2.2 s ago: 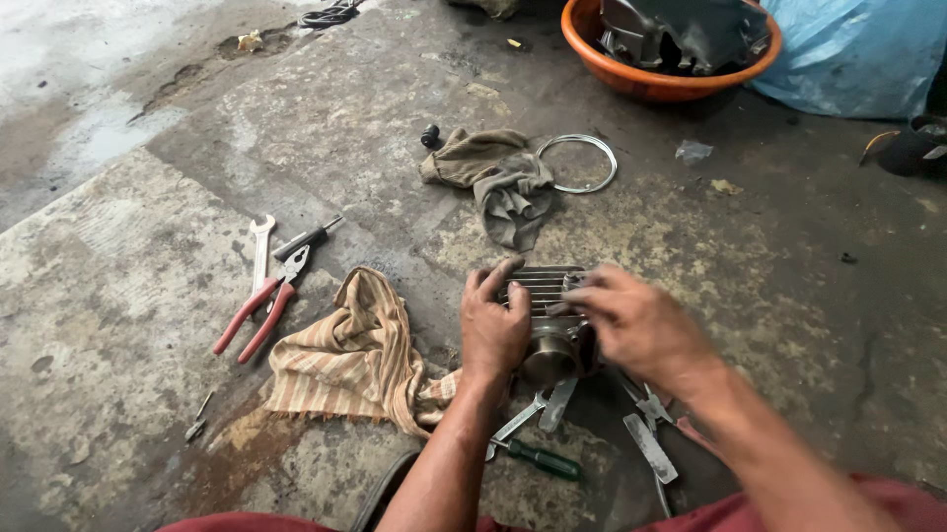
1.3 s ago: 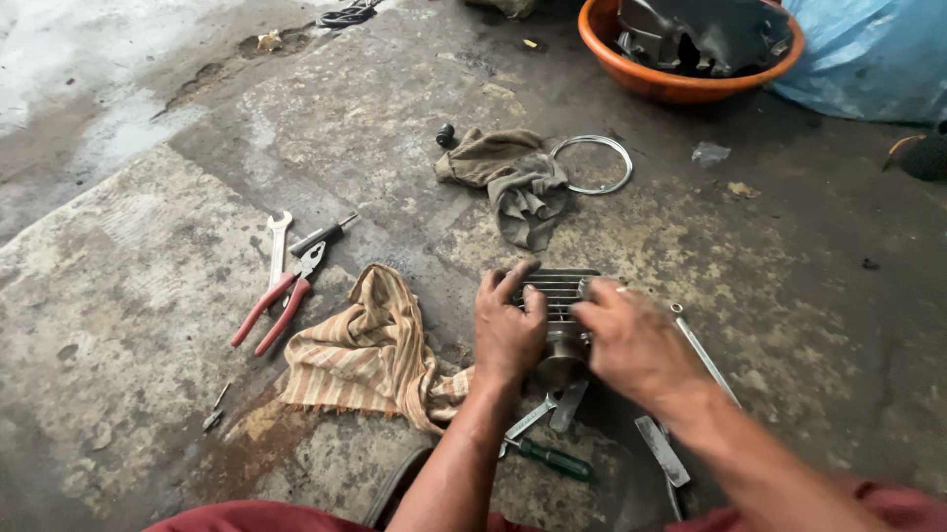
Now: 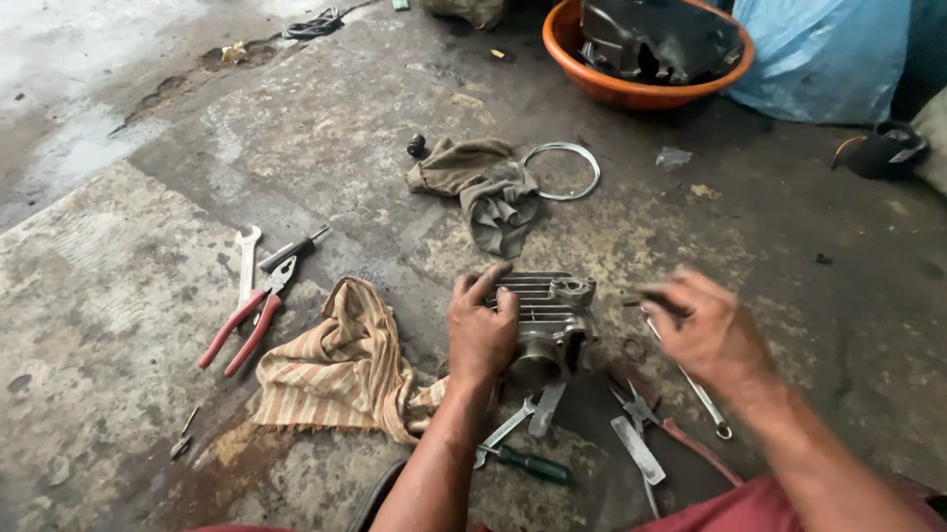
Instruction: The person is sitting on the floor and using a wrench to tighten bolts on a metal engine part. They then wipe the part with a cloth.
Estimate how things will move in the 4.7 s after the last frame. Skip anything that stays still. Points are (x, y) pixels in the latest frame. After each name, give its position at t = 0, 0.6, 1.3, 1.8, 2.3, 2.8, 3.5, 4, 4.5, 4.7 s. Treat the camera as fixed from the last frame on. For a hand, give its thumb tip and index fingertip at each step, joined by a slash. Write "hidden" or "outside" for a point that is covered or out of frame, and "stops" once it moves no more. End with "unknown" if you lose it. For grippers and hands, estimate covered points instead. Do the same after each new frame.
thin brown sandpaper strip: (639, 300) (593, 327) (614, 308) (631, 292) hidden hidden hidden (576, 300) (594, 279) (600, 272)
left hand: (503, 291)/(505, 265) (518, 303)/(517, 276) (516, 287)/(516, 261) (512, 285)/(515, 261) (516, 284)/(514, 260) (514, 283)/(516, 259) (515, 282)/(517, 258) (514, 279)/(514, 257) (523, 316)/(505, 276) (546, 346)/(483, 317)
right hand: (645, 308)/(637, 288) (632, 332)/(605, 324) (600, 322)/(571, 305) (663, 305)/(645, 288) (652, 338)/(627, 320) (609, 328)/(584, 312) (608, 329)/(581, 310) (613, 313)/(588, 302) (622, 310)/(612, 311) (593, 275)/(589, 273)

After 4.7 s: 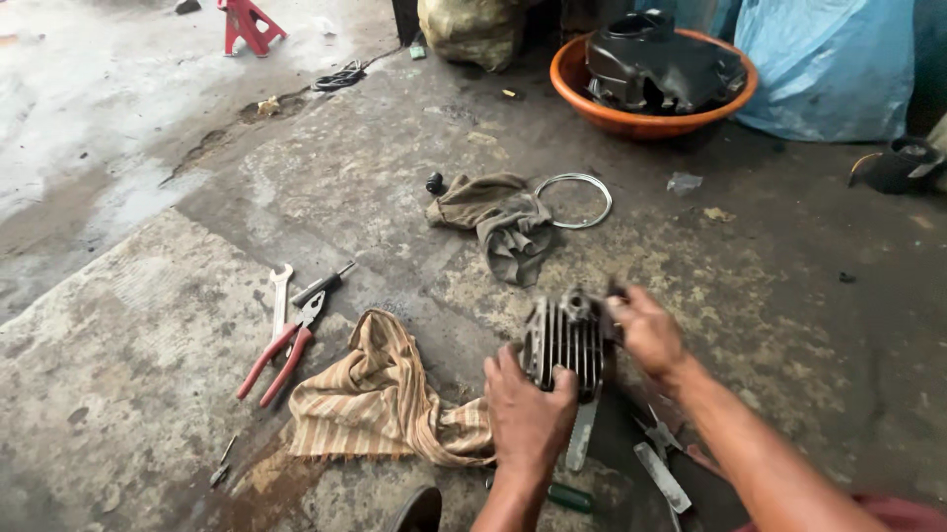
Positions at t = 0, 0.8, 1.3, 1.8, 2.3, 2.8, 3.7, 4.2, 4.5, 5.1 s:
finned metal engine cylinder: (568, 346) (540, 341) (507, 357) (550, 349) (551, 349) (551, 348) (544, 341) stops
thin brown sandpaper strip: (614, 293) (594, 303) (572, 327) (622, 315) (601, 321) (625, 313) (635, 377) stops
gray-backed folded sandpaper strip: (661, 476) (661, 476) (661, 476) (661, 476) (661, 476) (661, 476) (659, 470) (601, 333) (604, 331) (621, 330)
left hand: (562, 366)/(501, 339) (520, 289)/(502, 290) (456, 346)/(456, 348) (507, 329)/(494, 340) (506, 319)/(497, 337) (507, 313)/(487, 332) (505, 301)/(495, 325) (504, 298)/(497, 325) stops
right hand: (607, 295)/(603, 294) (591, 311)/(588, 316) (574, 336)/(566, 331) (621, 326)/(612, 321) (614, 329)/(604, 317) (626, 328)/(622, 319) (654, 475)/(677, 449) (623, 340)/(618, 328) (625, 342)/(607, 321) (639, 340)/(632, 330)

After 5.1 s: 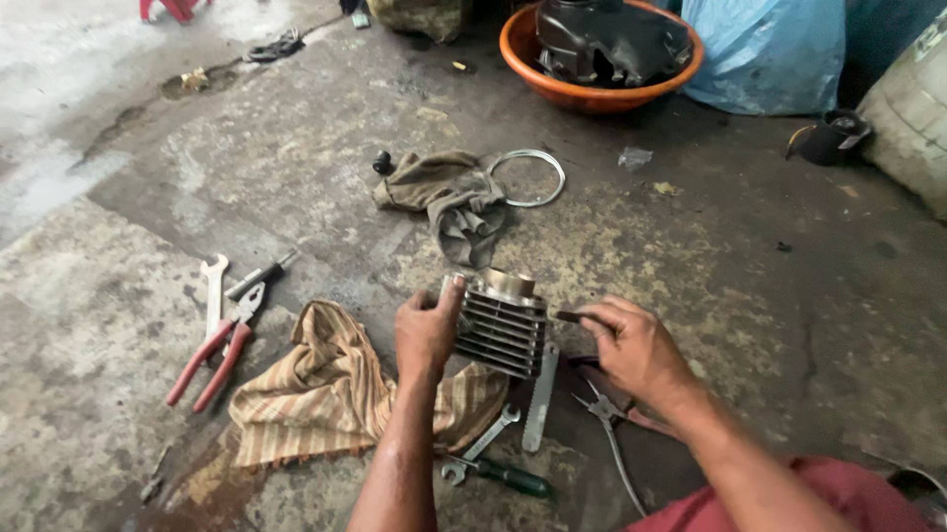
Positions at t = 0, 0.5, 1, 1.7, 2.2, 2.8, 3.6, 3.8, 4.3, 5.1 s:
finned metal engine cylinder: (500, 324) (508, 329) (508, 328) (505, 325) (512, 330) (515, 342) (504, 343) (495, 345) (507, 330) (488, 309)
thin brown sandpaper strip: (583, 361) hidden hidden hidden (614, 357) (582, 306) (579, 316) (563, 322) (566, 295) (550, 281)
gray-backed folded sandpaper strip: (571, 316) (545, 308) (568, 308) (567, 347) (571, 524) (571, 524) (571, 524) (571, 524) (571, 524) hidden
left hand: (458, 281)/(448, 313) (459, 297)/(447, 327) (461, 295)/(444, 320) (447, 295)/(433, 273) (464, 319)/(462, 302) (471, 334)/(457, 305) (430, 312)/(437, 286) (410, 304)/(418, 297) (503, 312)/(464, 281) (495, 319)/(403, 331)
right hand: (591, 323)/(585, 313) (581, 320)/(564, 300) (589, 311)/(575, 307) (572, 287)/(567, 288) (621, 368)/(623, 333) (600, 311)/(583, 295) (581, 325)/(570, 322) (566, 331)/(559, 329) (570, 303)/(559, 295) (546, 288)/(548, 285)

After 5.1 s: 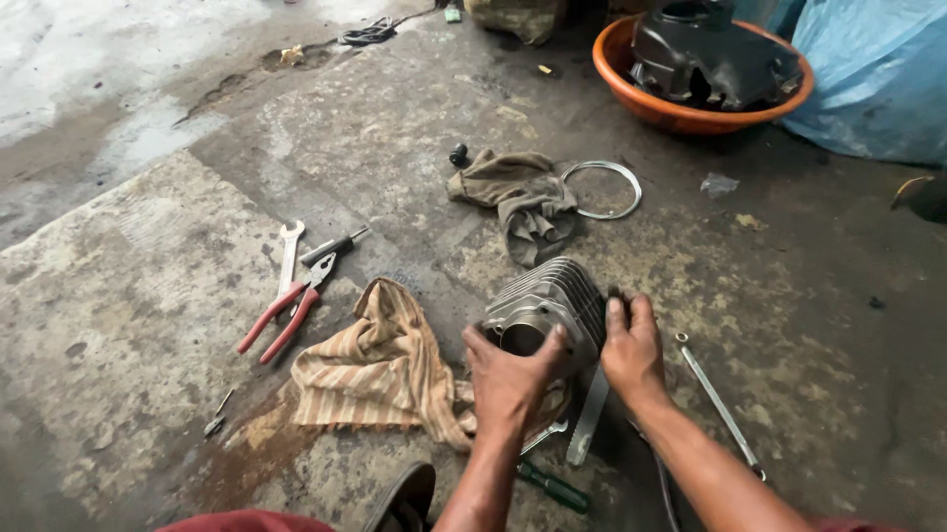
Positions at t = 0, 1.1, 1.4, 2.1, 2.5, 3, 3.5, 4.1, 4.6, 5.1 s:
finned metal engine cylinder: (550, 315) (556, 334) (560, 331) (563, 342) (557, 341) (578, 337) (588, 324) (584, 329) stops
thin brown sandpaper strip: (617, 297) (606, 317) (610, 308) (584, 277) (594, 281) (676, 380) (683, 395) (692, 415) stops
left hand: (561, 325)/(464, 322) (539, 273)/(541, 267) (543, 269)/(547, 263) (556, 275)/(562, 263) (556, 276)/(566, 262) (558, 277)/(565, 267) (597, 345)/(540, 284) (589, 342)/(534, 286) (587, 348)/(548, 278) (579, 343)/(547, 279)
right hand: (611, 303)/(612, 300) (596, 328)/(599, 318) (604, 315)/(607, 311) (581, 279)/(590, 279) (583, 281)/(594, 282) (678, 390)/(676, 381) (667, 416)/(655, 400) (619, 521)/(615, 494) (632, 315)/(635, 308) (625, 326)/(622, 321)

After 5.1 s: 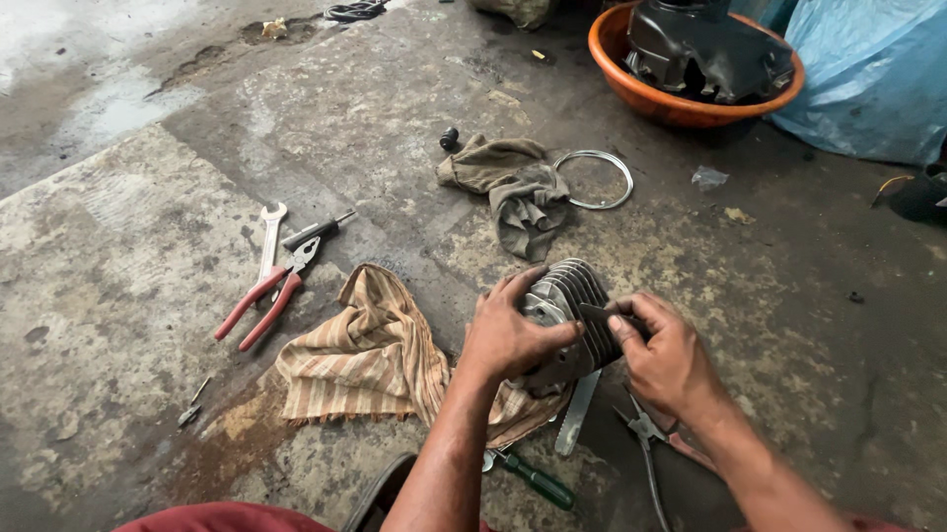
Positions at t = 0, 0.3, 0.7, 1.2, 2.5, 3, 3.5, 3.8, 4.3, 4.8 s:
finned metal engine cylinder: (570, 321) (560, 320) (585, 323) (579, 326) (565, 314) (560, 303) (554, 303) (578, 348) (552, 327) (572, 333)
orange striped cloth: (367, 355) (367, 355) (367, 355) (367, 355) (367, 355) (382, 394) (605, 422) (611, 411) (606, 367) (593, 409)
gray-backed folded sandpaper strip: (599, 315) (594, 295) (626, 277) hidden hidden hidden hidden hidden hidden hidden
left hand: (570, 334)/(538, 269) (582, 337)/(543, 269) (592, 343)/(556, 276) (592, 340)/(551, 273) (567, 314)/(527, 262) (557, 293)/(520, 257) (559, 328)/(549, 267) (584, 352)/(568, 281) (571, 341)/(562, 280) (569, 332)/(555, 273)
right hand: (616, 318)/(613, 313) (601, 293)/(602, 290) (644, 282)/(633, 266) (613, 298)/(600, 274) (612, 469)/(600, 432) (555, 455)/(547, 445) (599, 361)/(605, 325) (568, 251)/(562, 264) (587, 383)/(580, 338) (575, 233)/(567, 236)

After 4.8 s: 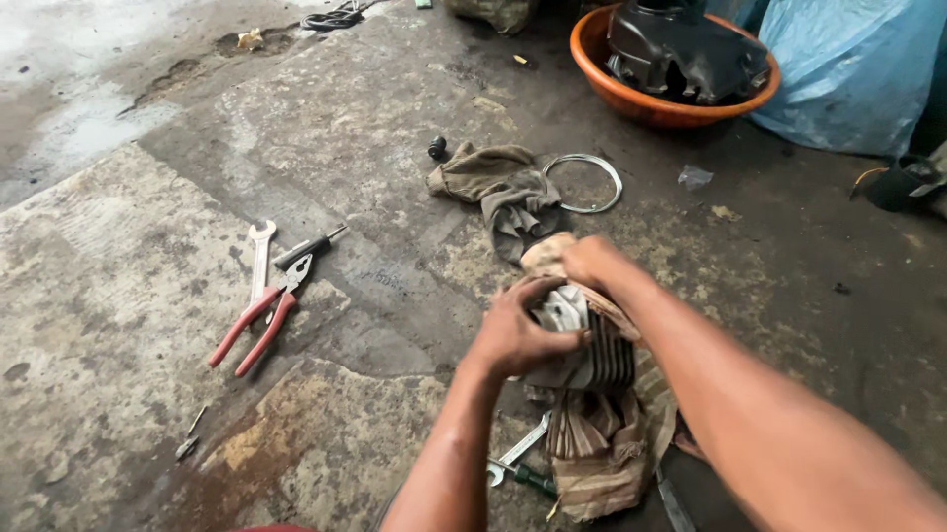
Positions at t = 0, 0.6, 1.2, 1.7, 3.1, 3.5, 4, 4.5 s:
finned metal engine cylinder: (580, 340) (573, 346) (605, 363) (546, 332) (555, 316) (558, 312) (577, 312) (601, 344)
orange striped cloth: (604, 414) (622, 390) (619, 432) (604, 371) (603, 393) (601, 399) (613, 408) (608, 429)
left hand: (577, 340)/(559, 281) (594, 349)/(563, 295) (601, 350)/(574, 314) (552, 312)/(529, 288) (565, 312)/(538, 289) (568, 301)/(541, 281) (586, 304)/(558, 279) (589, 323)/(570, 288)
right hand: (576, 239)/(566, 242) (614, 363)/(618, 315) (609, 261)/(612, 266) (580, 340)/(579, 305) (588, 319)/(591, 336) (577, 256)/(578, 257) (603, 303)/(596, 275) (577, 249)/(578, 250)

